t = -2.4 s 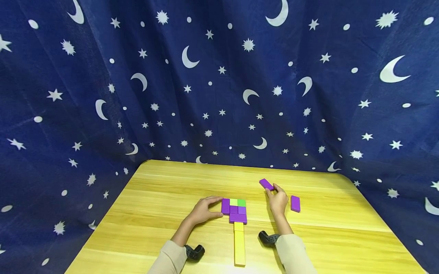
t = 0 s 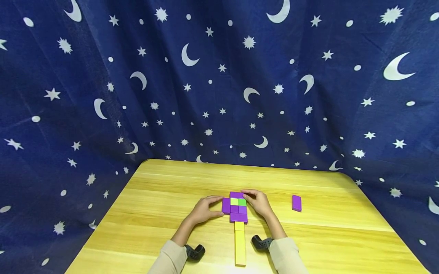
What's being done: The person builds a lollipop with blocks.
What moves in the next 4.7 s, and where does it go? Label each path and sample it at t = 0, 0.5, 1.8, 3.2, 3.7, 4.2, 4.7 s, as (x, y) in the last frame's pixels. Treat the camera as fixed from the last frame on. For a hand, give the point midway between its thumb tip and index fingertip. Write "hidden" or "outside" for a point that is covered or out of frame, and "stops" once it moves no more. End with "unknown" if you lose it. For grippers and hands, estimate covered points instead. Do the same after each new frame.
purple rectangular block: (296, 202) (296, 202) (296, 202) (296, 202) (267, 198) (252, 206) (252, 206)
right hand: (247, 195) (247, 195) (272, 186) (304, 203) (274, 200) (258, 209) (258, 209)

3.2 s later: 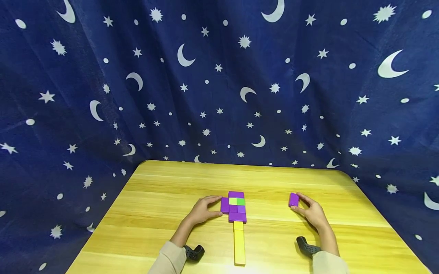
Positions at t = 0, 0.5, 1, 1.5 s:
purple rectangular block: (294, 200) (265, 196) (251, 205) (250, 206)
right hand: (302, 201) (272, 199) (256, 208) (256, 208)

